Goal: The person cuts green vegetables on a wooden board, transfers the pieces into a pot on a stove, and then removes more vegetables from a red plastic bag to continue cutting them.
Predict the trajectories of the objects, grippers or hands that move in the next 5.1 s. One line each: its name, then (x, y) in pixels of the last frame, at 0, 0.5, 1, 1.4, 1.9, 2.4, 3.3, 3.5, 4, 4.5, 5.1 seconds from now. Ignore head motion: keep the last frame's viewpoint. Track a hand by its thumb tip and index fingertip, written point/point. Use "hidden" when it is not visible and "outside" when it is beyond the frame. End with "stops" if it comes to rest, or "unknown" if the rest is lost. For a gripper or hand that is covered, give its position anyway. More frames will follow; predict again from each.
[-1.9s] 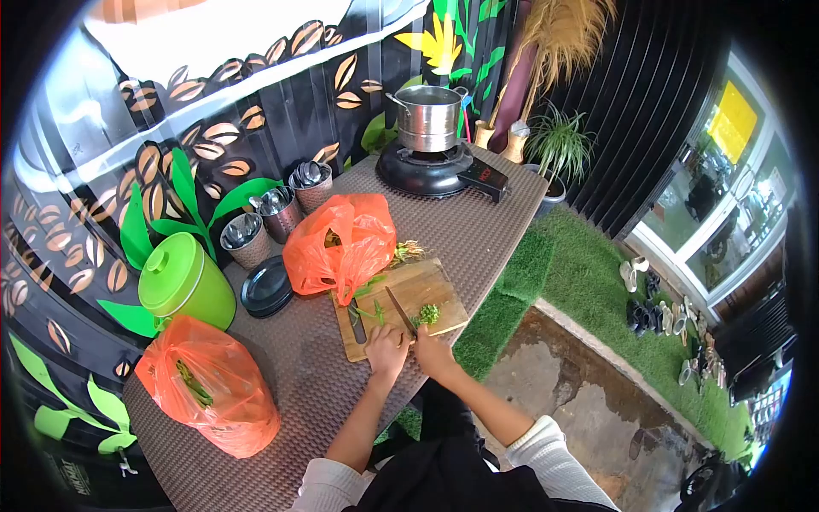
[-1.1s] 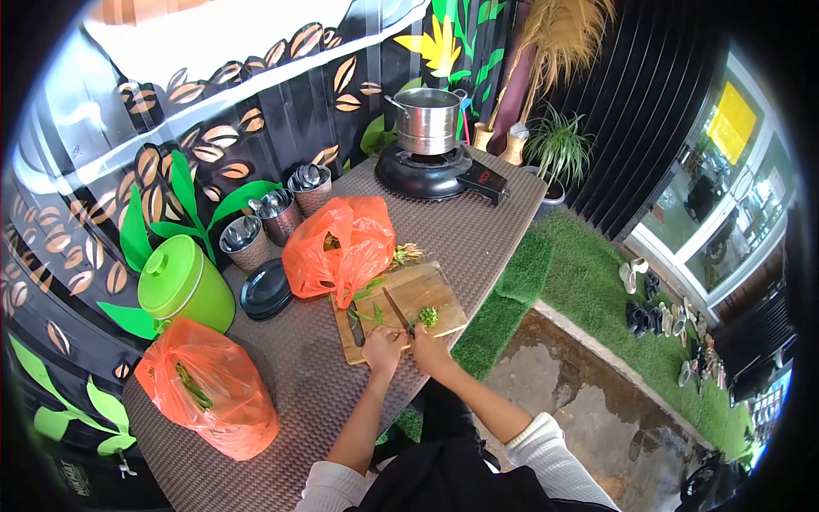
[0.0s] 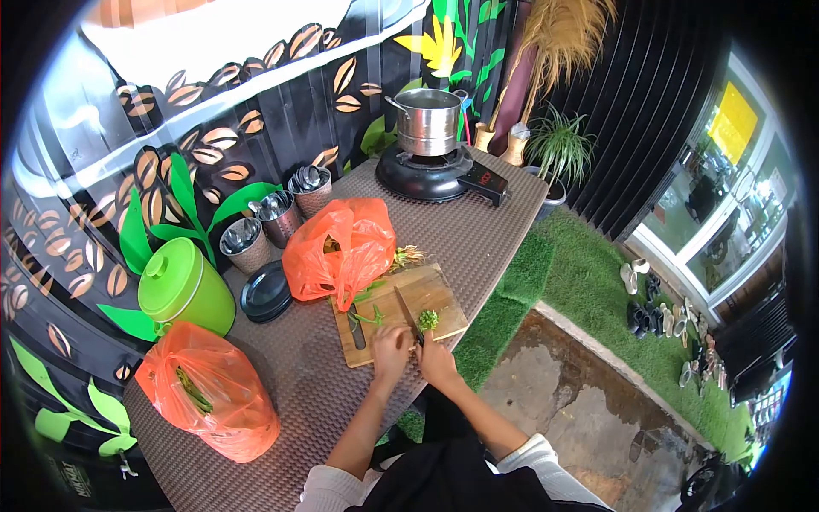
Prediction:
small bunch of green stalks: (375, 316) (367, 312) (379, 319) (389, 325) (402, 332) (399, 332) (396, 334) (396, 335) (398, 335) (398, 339) (396, 342)
left hand: (409, 334)/(410, 330) (381, 319)/(377, 315) (379, 300)/(377, 298) (378, 304)/(378, 301) (409, 331)/(408, 329) (413, 330)/(413, 326) (415, 335)/(412, 333) (411, 335)/(412, 331) (407, 335)/(407, 325) (408, 333)/(405, 325) (407, 337)/(405, 334)

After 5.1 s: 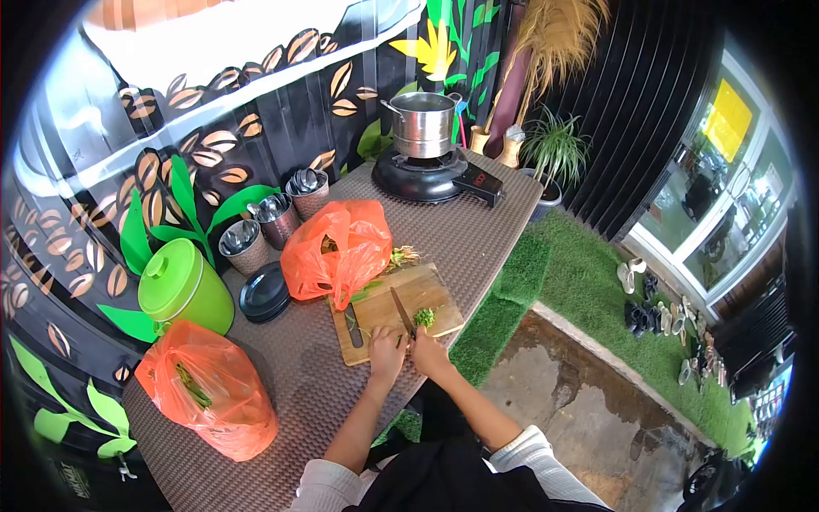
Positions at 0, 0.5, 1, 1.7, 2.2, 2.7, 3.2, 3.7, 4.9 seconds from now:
small bunch of green stalks: (393, 339) (393, 335) (393, 337) (395, 339) (394, 341) (392, 341) (392, 338) (391, 340) (377, 335)
left hand: (404, 335)/(401, 331) (399, 332)/(397, 322) (400, 335)/(398, 329) (399, 333)/(396, 327) (399, 333)/(399, 330) (398, 333)/(396, 331) (395, 332)/(393, 331) (394, 336)/(394, 335) (378, 332)/(375, 331)

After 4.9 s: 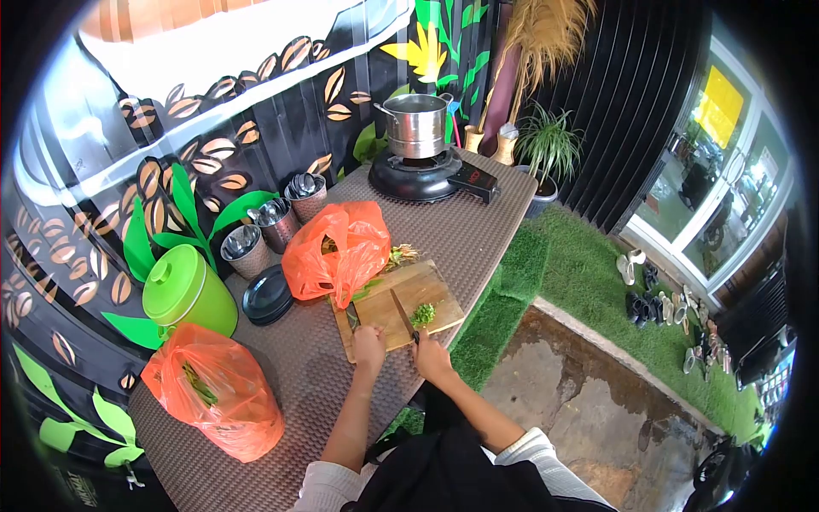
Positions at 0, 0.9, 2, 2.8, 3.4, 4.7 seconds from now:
small bunch of green stalks: (379, 332) (394, 336) stops
left hand: (380, 328)/(376, 328) (400, 332)/(403, 327) (400, 331)/(400, 328) (399, 330)/(398, 327) (397, 332)/(396, 329) (404, 328)/(400, 323)

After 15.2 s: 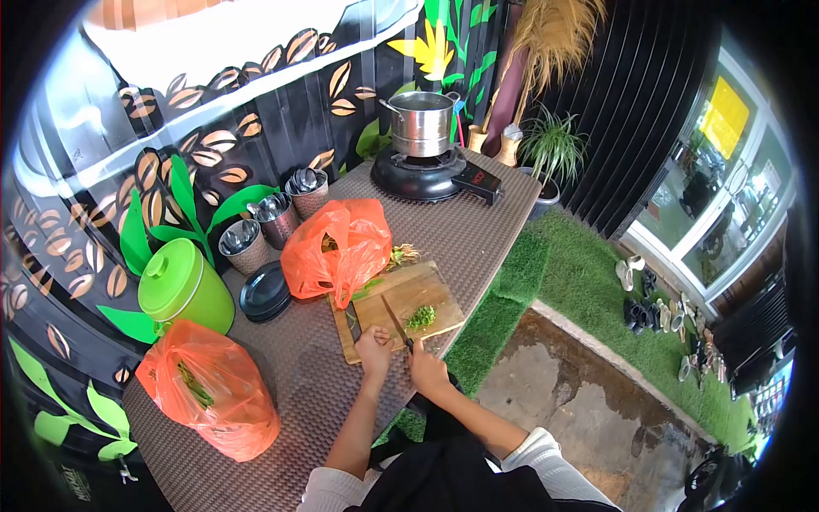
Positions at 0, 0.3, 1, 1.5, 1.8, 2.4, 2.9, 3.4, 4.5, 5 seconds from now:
left hand: (392, 334)/(386, 330) (395, 337)/(392, 332) (406, 334)/(404, 329) (401, 332)/(398, 319) (403, 337)/(400, 328) (402, 333)/(396, 326) (400, 333)/(395, 328) (401, 332)/(395, 328) (350, 321)/(349, 319) (384, 320)/(377, 320)
right hand: (410, 353)/(420, 345) (418, 344)/(429, 340) (420, 344)/(425, 333) (417, 340)/(425, 330) (414, 347)/(422, 339) (415, 346)/(423, 338) (416, 357)/(422, 347) (412, 345)/(419, 339) (413, 343)/(423, 333) (418, 337)/(428, 331)

